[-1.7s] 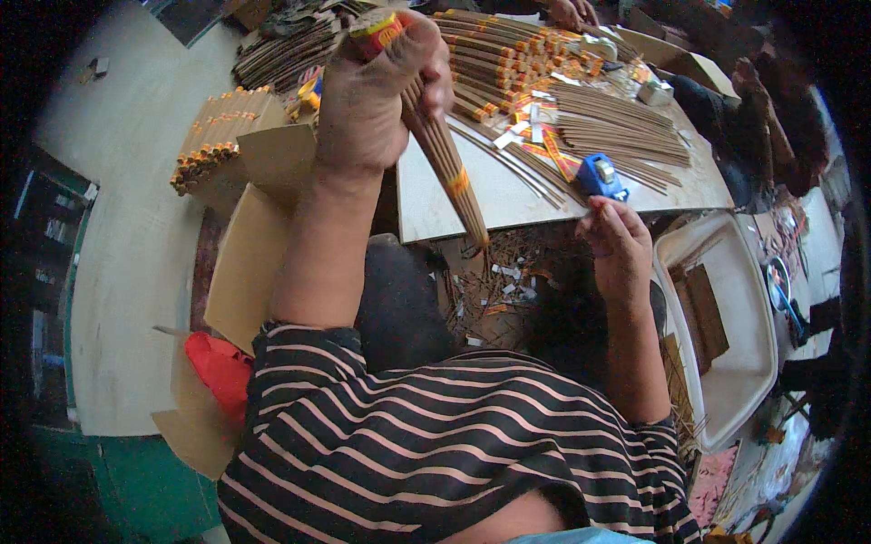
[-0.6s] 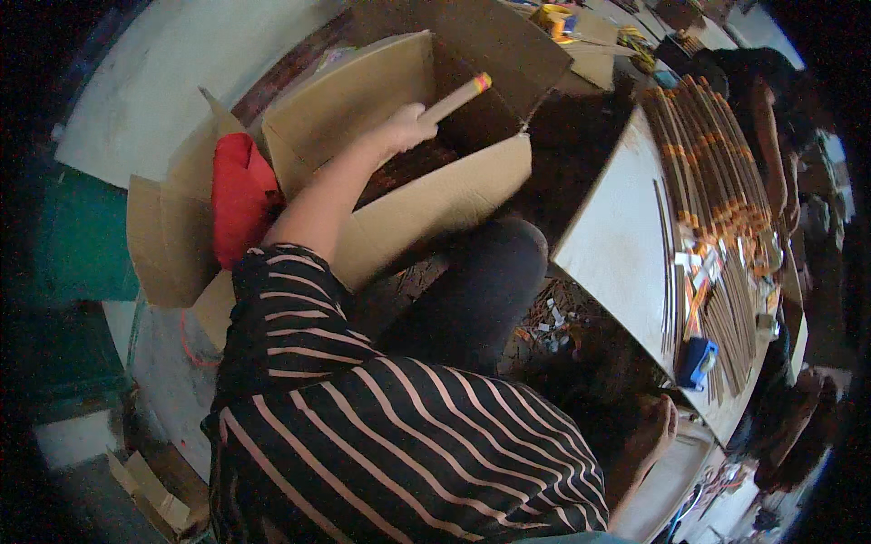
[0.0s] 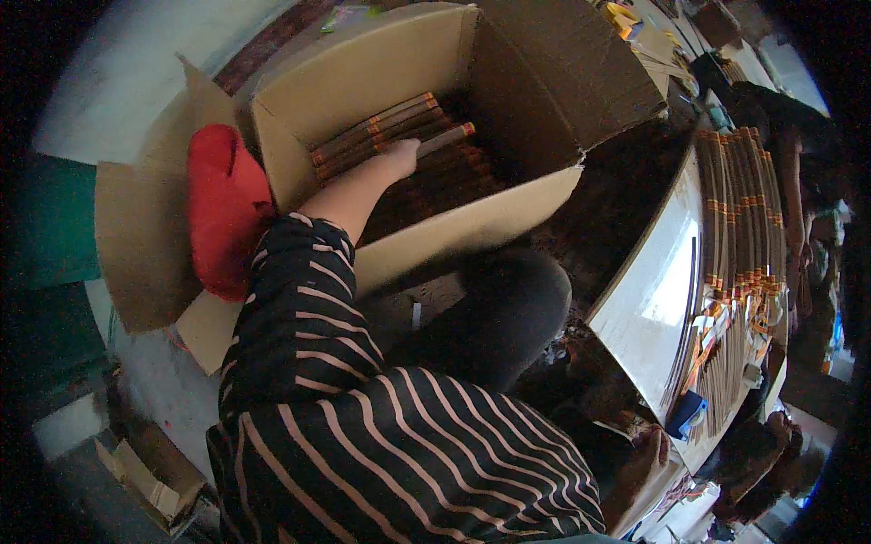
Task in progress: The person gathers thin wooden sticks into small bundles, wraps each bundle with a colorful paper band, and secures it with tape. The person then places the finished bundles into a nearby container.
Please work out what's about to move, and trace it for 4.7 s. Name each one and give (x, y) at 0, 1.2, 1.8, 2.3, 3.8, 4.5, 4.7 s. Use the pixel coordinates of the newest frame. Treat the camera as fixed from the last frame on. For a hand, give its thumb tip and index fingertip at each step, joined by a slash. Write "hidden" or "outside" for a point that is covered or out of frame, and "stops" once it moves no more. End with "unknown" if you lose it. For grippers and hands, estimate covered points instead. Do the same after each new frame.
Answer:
large rubber-banded bundle of brown sticks: hidden hidden (594, 477) (594, 477) (580, 463) stops
left hand: (408, 164)/(413, 155) (466, 90)/(466, 80) (645, 480)/(651, 477) (636, 471)/(638, 466) (635, 454)/(641, 450) (627, 449)/(631, 444) (626, 449)/(629, 443)
right hand: (656, 437)/(654, 428) (598, 500)/(600, 498) (574, 487)/(587, 489) (568, 493)/(574, 491) (568, 472)/(581, 472) stops

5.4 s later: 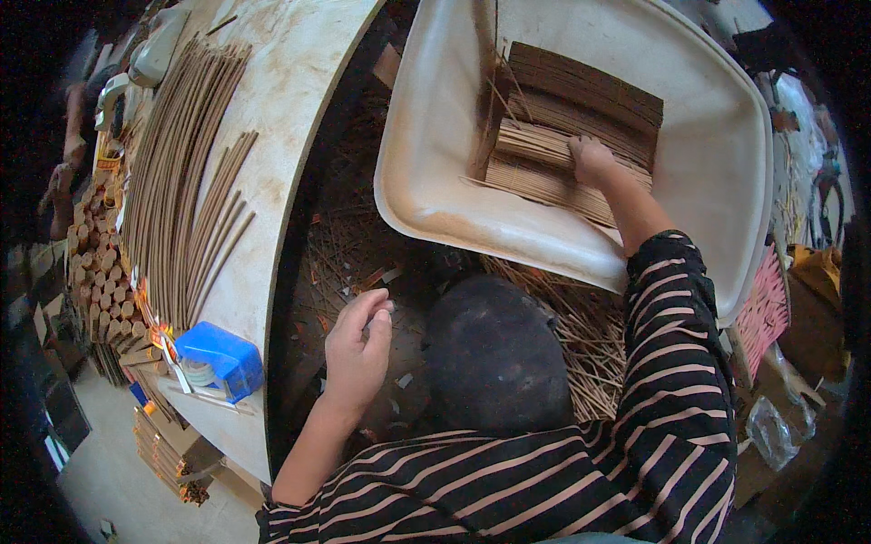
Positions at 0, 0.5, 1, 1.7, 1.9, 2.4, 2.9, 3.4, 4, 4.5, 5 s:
large rubber-banded bundle of brown sticks: (569, 151) (573, 152) (565, 190) (565, 188) (567, 182) (603, 162) (766, 193) (158, 492) (151, 454) (140, 442) (151, 439)
left hand: (383, 315)/(381, 294) (384, 315)/(382, 295) (389, 318)/(387, 299) (398, 316)/(393, 296) (394, 319)/(390, 300) (390, 329)/(386, 309) (449, 502)/(443, 335) outside/(139, 530) (161, 507)/(134, 476) (150, 494)/(134, 465) (157, 464)/(145, 444)
right hand: (585, 165)/(576, 149) (585, 161)/(581, 150) (594, 202)/(589, 185) (592, 217)/(575, 156) (595, 213)/(576, 163) (624, 178)/(601, 148) (777, 249)/(739, 147) (190, 537)/(154, 489) (175, 477)/(132, 452) (167, 472)/(135, 444) (143, 486)/(141, 461)

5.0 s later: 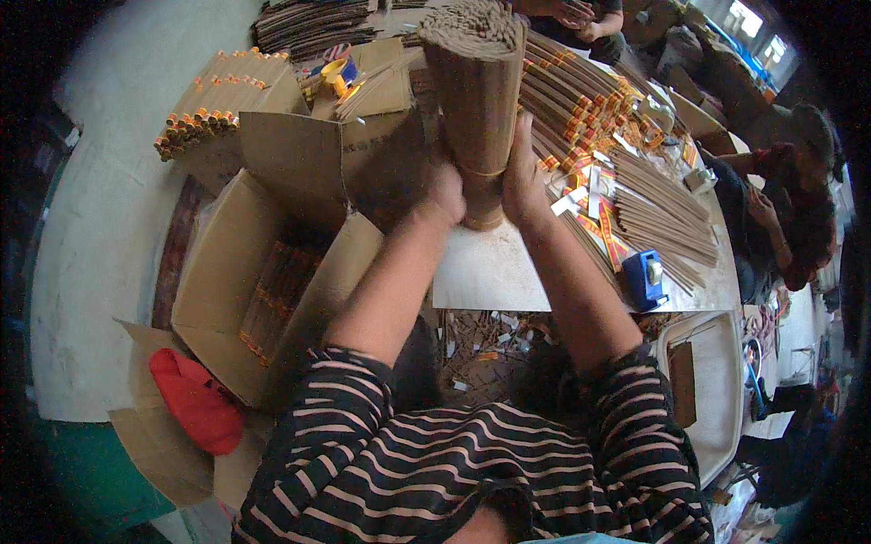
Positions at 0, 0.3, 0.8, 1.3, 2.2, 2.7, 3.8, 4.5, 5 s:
large rubber-banded bundle of brown sticks: (480, 129) (498, 120) (498, 130) (514, 149) (519, 151) (447, 135) (275, 164) (287, 143) (528, 149)
left hand: (447, 123)/(466, 112) (461, 108)/(480, 97) (469, 91)/(486, 90) (460, 138)/(494, 128) (468, 131)/(503, 115) (482, 173)/(419, 103) (289, 171)/(276, 162) (323, 155)/(294, 151) (474, 164)/(464, 137)
right hand: (528, 121)/(492, 111) (538, 113)/(495, 105) (560, 113)/(502, 91) (555, 150)/(506, 135) (582, 137)/(524, 111) (507, 95)/(453, 101) (444, 175)/(478, 165) (474, 185)/(464, 177) (554, 165)/(517, 143)

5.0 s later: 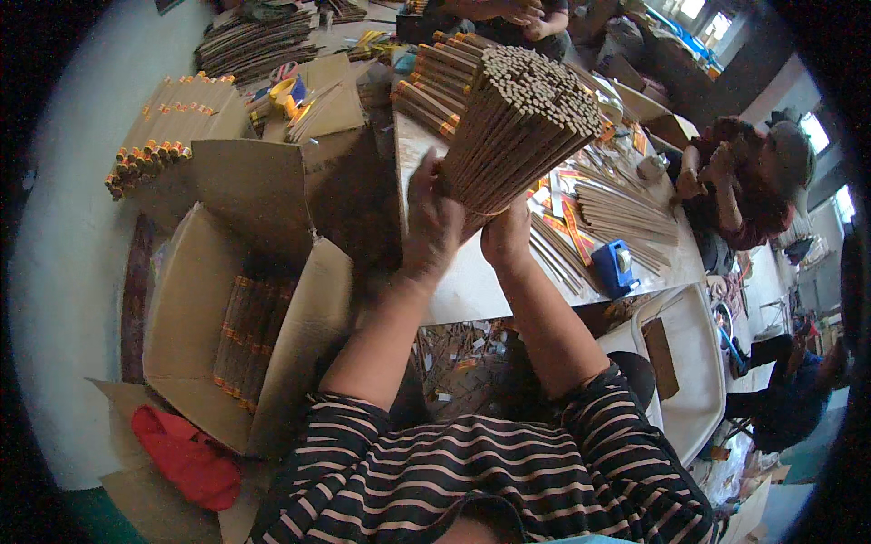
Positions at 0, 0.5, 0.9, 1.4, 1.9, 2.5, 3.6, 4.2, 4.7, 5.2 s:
large rubber-banded bundle of brown sticks: (501, 160) (429, 151) (411, 179) (439, 190) (431, 138) (483, 151) (492, 152) (518, 144) (526, 145) (501, 158)
left hand: (449, 181)/(433, 153) (365, 118)/(389, 106) (412, 162)/(415, 150) (419, 180)/(402, 164) (415, 170)/(403, 148) (418, 156)/(446, 150) (424, 136)/(463, 127) (443, 161)/(458, 135) (452, 156)/(495, 145) (428, 160)/(463, 156)
right hand: (528, 175)/(487, 155) (497, 121)/(477, 96) (468, 152)/(441, 153) (512, 199)/(490, 171) (482, 168)/(456, 161) (506, 174)/(475, 160) (532, 159)/(488, 141) (545, 134)/(504, 119) (541, 147)/(510, 133) (542, 163)/(508, 145)

